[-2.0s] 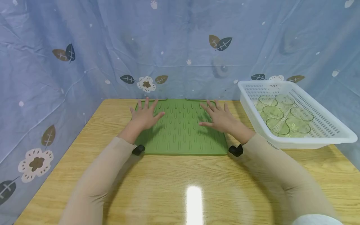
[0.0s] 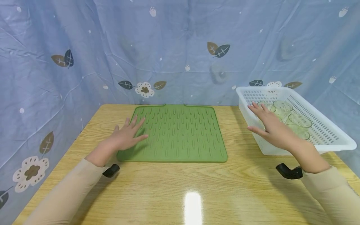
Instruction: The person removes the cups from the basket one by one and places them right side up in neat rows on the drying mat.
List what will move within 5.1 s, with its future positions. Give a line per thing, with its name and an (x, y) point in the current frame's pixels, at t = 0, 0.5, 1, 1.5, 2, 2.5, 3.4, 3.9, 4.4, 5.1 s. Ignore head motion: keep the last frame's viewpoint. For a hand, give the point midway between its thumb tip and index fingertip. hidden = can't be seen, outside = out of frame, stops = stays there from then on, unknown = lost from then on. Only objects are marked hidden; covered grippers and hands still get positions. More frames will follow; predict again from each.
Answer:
left hand: (146, 126) (143, 130) (140, 137) (138, 142) (137, 144) (136, 144) unknown
right hand: (250, 116) (262, 117) (271, 121) (274, 128) (274, 133) stops

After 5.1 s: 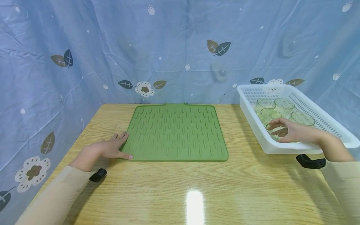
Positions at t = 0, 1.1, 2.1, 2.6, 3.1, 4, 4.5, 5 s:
clear green glass cup: (275, 133) (278, 127) (280, 113) (272, 111) (259, 110) (230, 109) (215, 111) (201, 113)
right hand: (275, 132) (278, 123) (280, 107) (270, 104) (256, 104) (229, 103) (213, 106) (198, 107)

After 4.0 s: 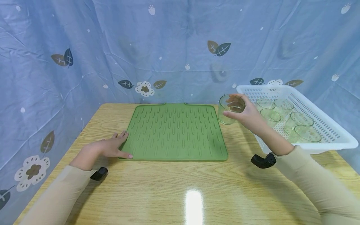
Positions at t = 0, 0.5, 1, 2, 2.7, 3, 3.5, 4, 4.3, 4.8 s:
clear green glass cup: (230, 109) (214, 111) (201, 113) (179, 117) (166, 119) (163, 119) (160, 119) (157, 118) stops
right hand: (228, 103) (213, 106) (198, 107) (176, 112) (162, 114) (160, 114) (157, 113) (154, 113) stops

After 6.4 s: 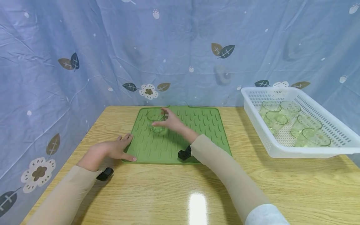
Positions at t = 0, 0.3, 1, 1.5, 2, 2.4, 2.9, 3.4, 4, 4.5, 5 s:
right hand: (157, 115) (162, 116) (177, 114) (201, 113) (232, 111) (255, 110) (277, 108) (284, 112) (286, 114) (280, 117) (278, 119)

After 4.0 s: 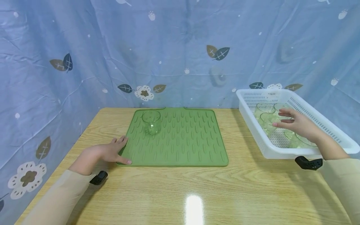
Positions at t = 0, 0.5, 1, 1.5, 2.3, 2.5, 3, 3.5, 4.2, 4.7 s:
clear green glass cup: (269, 124) (269, 124) (269, 124) (269, 124) (276, 121) (277, 122) (280, 123) (282, 120) (280, 110) (268, 109)
right hand: (279, 116) (274, 118) (272, 121) (272, 121) (281, 116) (284, 117) (286, 118) (289, 115) (283, 103) (269, 102)

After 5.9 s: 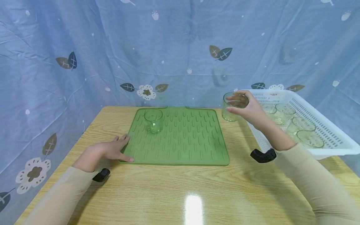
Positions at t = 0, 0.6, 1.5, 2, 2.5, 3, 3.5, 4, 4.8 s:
clear green glass cup: (233, 107) (215, 110) (193, 117) (188, 120) (184, 123) stops
right hand: (232, 100) (213, 104) (190, 111) (185, 114) (182, 117) (182, 116) (182, 117) (186, 116) (195, 119)

